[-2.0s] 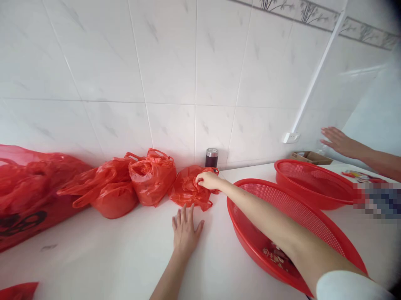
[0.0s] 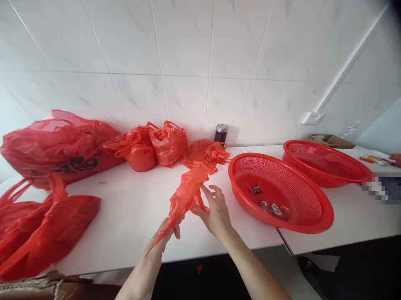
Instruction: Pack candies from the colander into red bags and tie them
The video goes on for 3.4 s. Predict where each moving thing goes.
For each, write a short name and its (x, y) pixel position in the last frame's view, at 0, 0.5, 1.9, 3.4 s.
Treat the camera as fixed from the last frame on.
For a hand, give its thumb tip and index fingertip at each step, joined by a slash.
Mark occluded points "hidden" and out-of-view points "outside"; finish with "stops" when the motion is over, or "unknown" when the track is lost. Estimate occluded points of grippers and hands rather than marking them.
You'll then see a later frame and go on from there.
small red plastic bag: (187, 193) (185, 198) (190, 227) (201, 225)
bunch of wrapped candies: (271, 206) (271, 206) (271, 206) (249, 165)
left hand: (171, 230)/(181, 229) (150, 227)/(142, 216) (149, 225)/(153, 206) (178, 213)/(173, 199)
right hand: (197, 205)/(200, 185) (210, 191)/(207, 188) (258, 203)/(257, 179) (247, 161)/(240, 157)

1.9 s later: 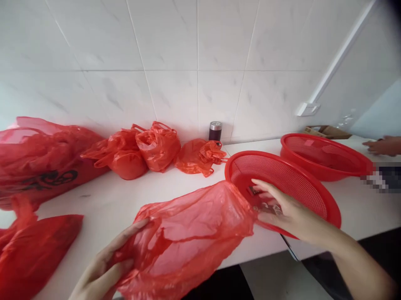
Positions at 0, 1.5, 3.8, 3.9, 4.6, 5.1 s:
small red plastic bag: (187, 240) (202, 235) (200, 237) (200, 237) (199, 240) (178, 217)
bunch of wrapped candies: (266, 203) (247, 166) (207, 228) (207, 228) (206, 231) hidden
left hand: (132, 255)/(138, 226) (168, 235)/(164, 214) (171, 246)/(168, 231) unknown
right hand: (260, 213)/(258, 184) (245, 162)/(237, 157) (245, 199)/(238, 186) (249, 203)/(240, 189) (241, 198)/(239, 185) (244, 143)/(243, 137)

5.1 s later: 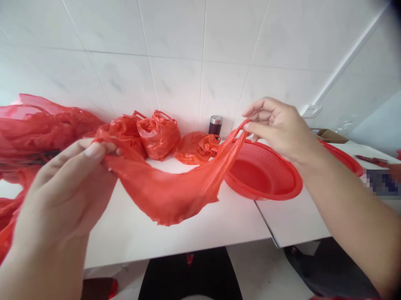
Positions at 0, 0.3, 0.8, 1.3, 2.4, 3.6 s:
small red plastic bag: (172, 193) (175, 181) (166, 203) (168, 191) (169, 204) (178, 200)
right hand: (238, 133)/(237, 127) (222, 130)/(221, 122) (173, 145)/(165, 136) (178, 159)/(175, 157) (204, 159)/(203, 163) (203, 178)/(202, 178)

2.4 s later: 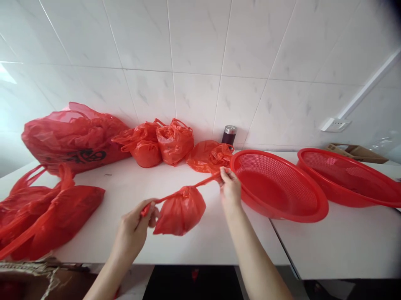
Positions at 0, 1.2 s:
left hand: (157, 206)/(163, 206) (168, 201)/(171, 199)
right hand: (218, 169)/(217, 173) (215, 188)/(214, 188)

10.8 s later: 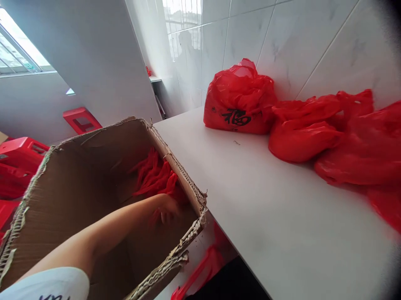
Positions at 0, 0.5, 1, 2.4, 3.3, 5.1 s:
left hand: (184, 217)/(184, 216) (158, 194)/(168, 185) unknown

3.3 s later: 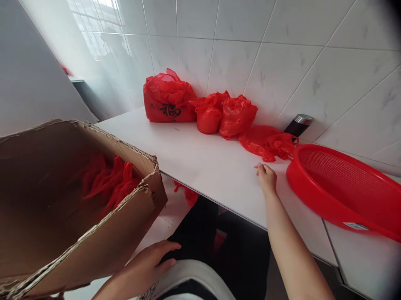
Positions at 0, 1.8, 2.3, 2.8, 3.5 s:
small red plastic bag: (280, 145) (279, 142) (276, 146) (274, 137) (234, 155)
right hand: (258, 166)/(254, 170) (265, 145)/(264, 142) (270, 143)/(275, 139) (272, 142)/(279, 134) (245, 163)/(256, 152)

